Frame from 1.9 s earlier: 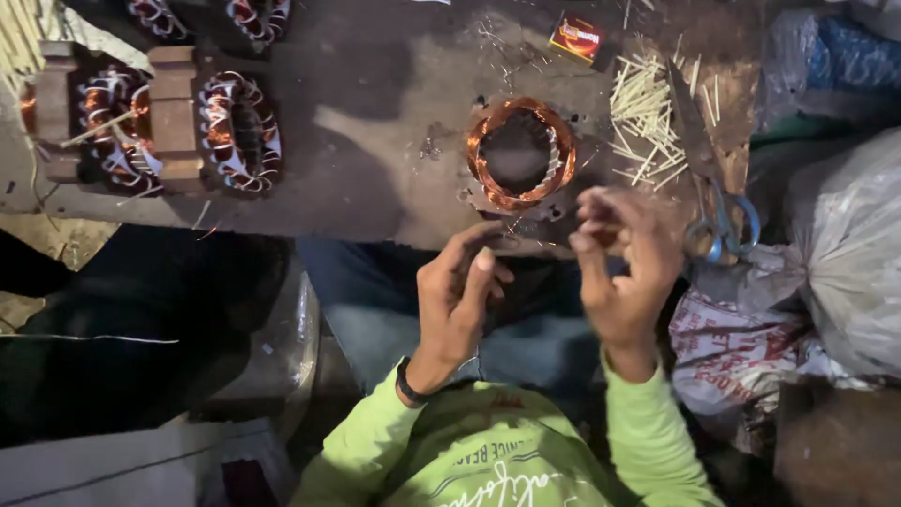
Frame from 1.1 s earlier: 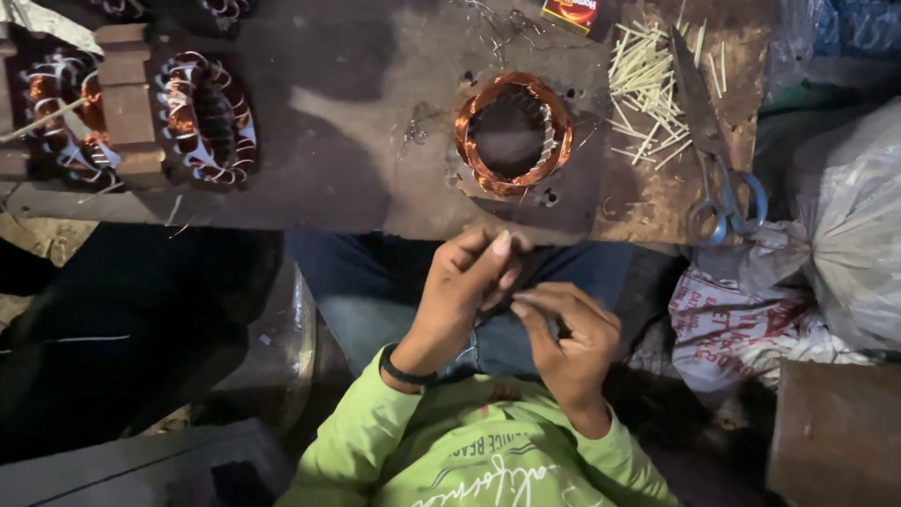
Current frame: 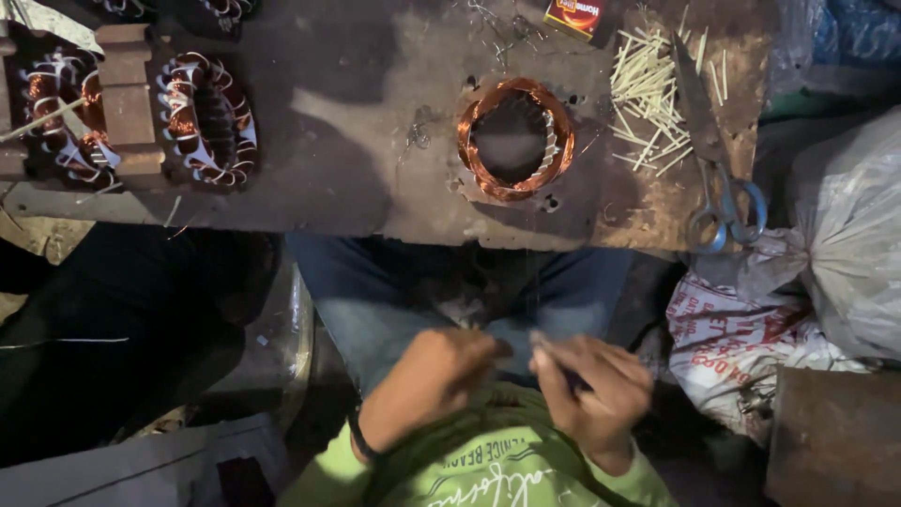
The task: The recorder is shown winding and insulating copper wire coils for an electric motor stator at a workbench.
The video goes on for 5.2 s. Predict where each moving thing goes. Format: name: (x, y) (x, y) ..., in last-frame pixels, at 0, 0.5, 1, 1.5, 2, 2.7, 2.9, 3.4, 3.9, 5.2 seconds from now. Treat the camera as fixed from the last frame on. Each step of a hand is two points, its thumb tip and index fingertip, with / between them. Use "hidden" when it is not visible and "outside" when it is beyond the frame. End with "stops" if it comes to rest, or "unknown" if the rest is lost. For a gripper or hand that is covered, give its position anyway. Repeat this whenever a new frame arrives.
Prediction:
stator with bare copper windings: (517, 139) (517, 139) (517, 139) (517, 139) (517, 139) (501, 135) (502, 136) (495, 126) stops
left hand: (479, 374)/(505, 353) (437, 272)/(443, 239) (517, 218)/(527, 211) (484, 277)/(508, 244) (392, 250)/(374, 228) (489, 208)/(375, 104) (485, 211)/(376, 104) (472, 208)/(384, 101) (518, 252)/(543, 213) (521, 278)/(539, 253)
right hand: (547, 349)/(544, 335) (526, 241)/(523, 226) (584, 284)/(557, 246) (565, 228)/(586, 196) (529, 248)/(571, 204) (527, 219)/(581, 154) (540, 205)/(576, 154) (553, 204)/(567, 163) (593, 297)/(580, 310) (593, 261)/(593, 244)

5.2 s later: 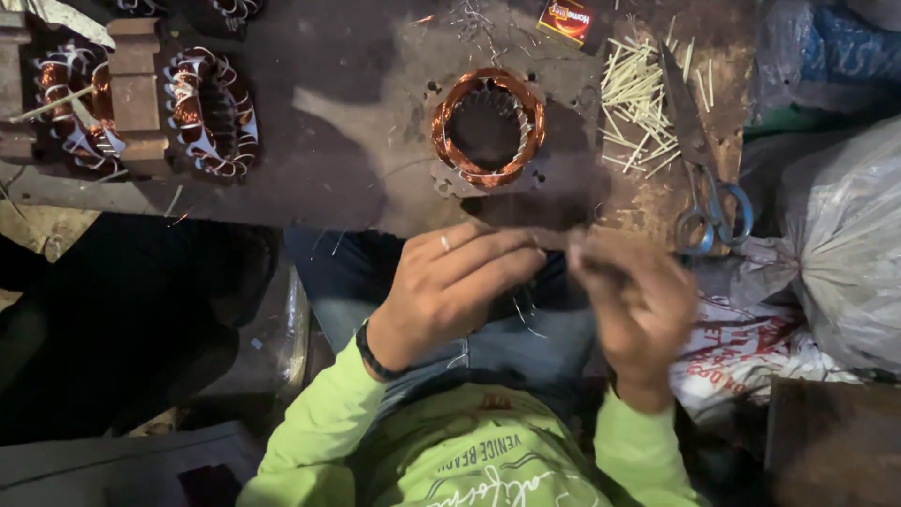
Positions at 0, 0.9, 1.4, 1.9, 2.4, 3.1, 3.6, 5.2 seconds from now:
stator with bare copper windings: (489, 130) (489, 130) (468, 133) (468, 140) (473, 139) (471, 132) stops
left hand: (515, 276)/(532, 251) (451, 265)/(419, 226) (432, 225)/(342, 125) (460, 223)/(352, 134) (466, 222)/(359, 136) (428, 238)/(408, 203) (490, 231)/(518, 242) (512, 290)/(512, 273)
right hand: (585, 260)/(585, 244) (606, 191)/(622, 154) (464, 288)/(477, 228) (845, 305)/(865, 212) outside (484, 234)/(495, 213) (537, 316)/(538, 309) (770, 331)/(812, 271)

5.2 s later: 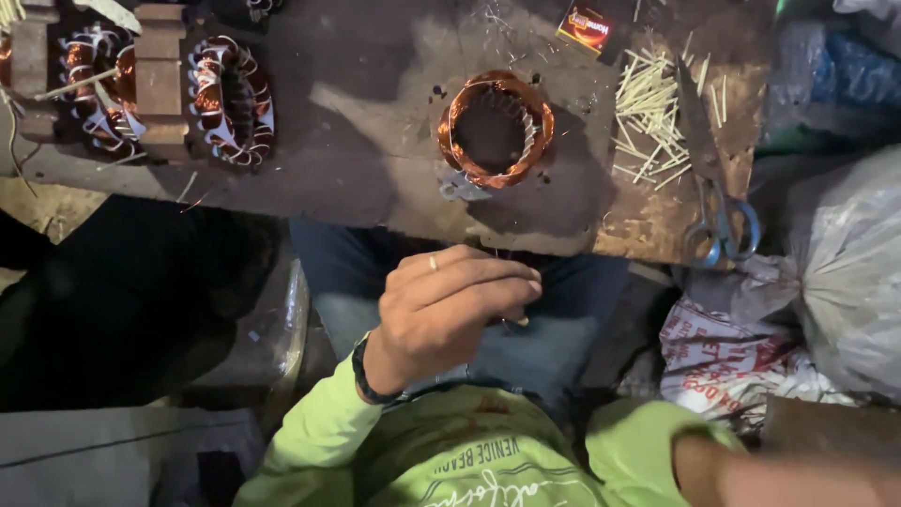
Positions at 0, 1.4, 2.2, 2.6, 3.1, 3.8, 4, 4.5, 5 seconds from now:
stator with bare copper windings: (496, 131) (485, 151) (479, 136) stops
left hand: (524, 299)/(527, 282) (484, 233)/(372, 145) (528, 258)/(546, 269) (532, 322)/(549, 292) (519, 225)/(553, 196) (482, 202)/(497, 169) (472, 189)/(489, 172) (327, 314)/(309, 317) (523, 236)/(553, 220)
right hand: (778, 354)/(822, 298) (540, 227)/(549, 209) (602, 287)/(599, 272) (549, 218)/(549, 208) (687, 234)/(659, 236) (686, 203)/(689, 202) (840, 303)/(819, 303) (542, 199)/(539, 187) (587, 294)/(595, 291)

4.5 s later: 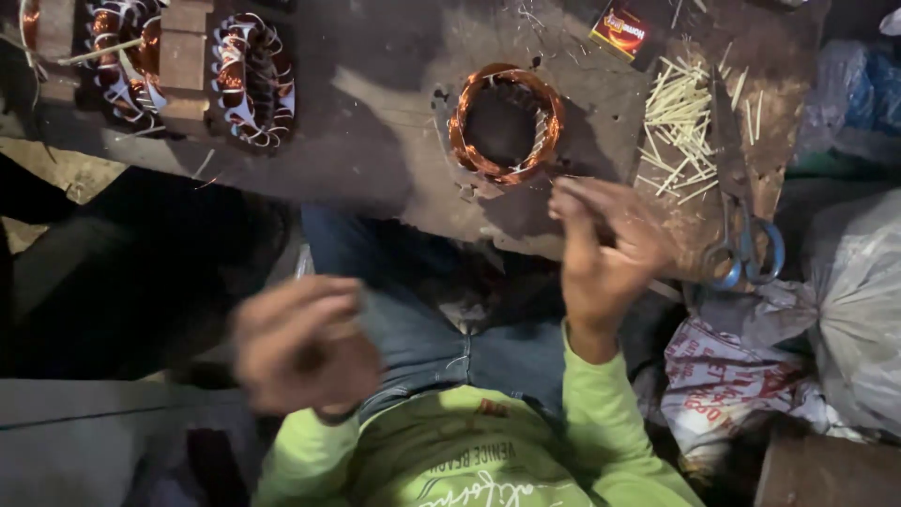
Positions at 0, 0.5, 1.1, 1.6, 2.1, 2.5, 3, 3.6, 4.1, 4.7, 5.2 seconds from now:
left hand: (344, 292)/(326, 294) (547, 228)/(578, 214) (568, 316)/(570, 299) (510, 211)/(549, 180) (510, 216)/(540, 189) (511, 223)/(536, 192) (520, 224)/(549, 190) (502, 192)/(529, 137) (531, 219)/(548, 210) (566, 233)/(584, 228) (592, 242)/(615, 218)
right hand: (570, 192)/(568, 179) (608, 293)/(616, 291) (546, 206)/(563, 174) (546, 209)/(557, 205) (549, 236)/(570, 239) (579, 203)/(586, 191) (570, 218)/(580, 216) (699, 170)/(719, 148) (710, 165)/(712, 146) (700, 172)/(703, 144) (627, 217)/(626, 209)

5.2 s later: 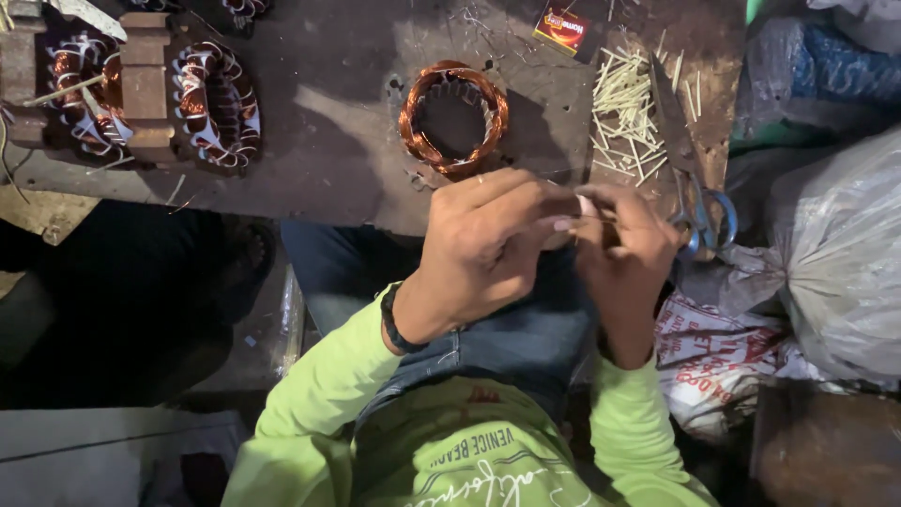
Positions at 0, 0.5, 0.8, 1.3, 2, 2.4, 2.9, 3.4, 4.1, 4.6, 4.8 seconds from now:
thin cream insulation sleeve: (591, 208) (620, 207) (643, 206) (711, 246) (684, 239) (681, 240) (683, 243) (672, 238) (677, 238) (638, 235) (625, 236)
left hand: (549, 227)/(566, 200) (554, 218)/(583, 196) (568, 228)/(597, 190) (573, 232)/(605, 200) (574, 230)/(599, 201) (576, 226)/(595, 204) (578, 230)/(593, 204) (576, 230)/(585, 208) (581, 228)/(593, 202) (597, 247)/(596, 171) (539, 230)/(528, 203)
right hand: (587, 202)/(586, 195) (536, 220)/(544, 202) (630, 201)/(627, 197) (709, 220)/(719, 227) (673, 214)/(688, 226) (672, 216)/(685, 223) (672, 221)/(689, 229) (668, 208)/(677, 224) (666, 215)/(686, 218) (642, 216)/(640, 221) (628, 213)/(627, 219)

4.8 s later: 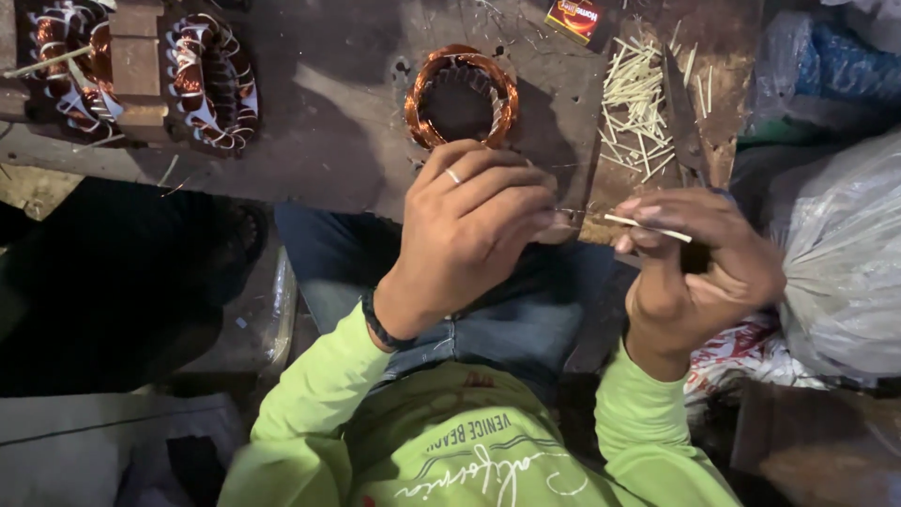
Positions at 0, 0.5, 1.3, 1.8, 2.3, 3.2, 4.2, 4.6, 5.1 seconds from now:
thin cream insulation sleeve: (648, 227) (588, 211) (488, 178) (478, 161) stops
left hand: (557, 218)/(549, 190) (520, 207)/(519, 179) (523, 282)/(534, 257) (475, 226)/(493, 188) (474, 201)/(505, 191) (486, 197)/(511, 169) (407, 193)/(385, 105) (494, 189)/(515, 171) (561, 218)/(579, 193)
right hand: (650, 204)/(650, 209) (587, 195)/(588, 194) (480, 177)/(490, 158) (537, 171)/(535, 159) (513, 198)/(508, 184) (497, 204)/(487, 198) (571, 175)/(572, 153) (612, 129)/(630, 127) (666, 191)/(662, 196)

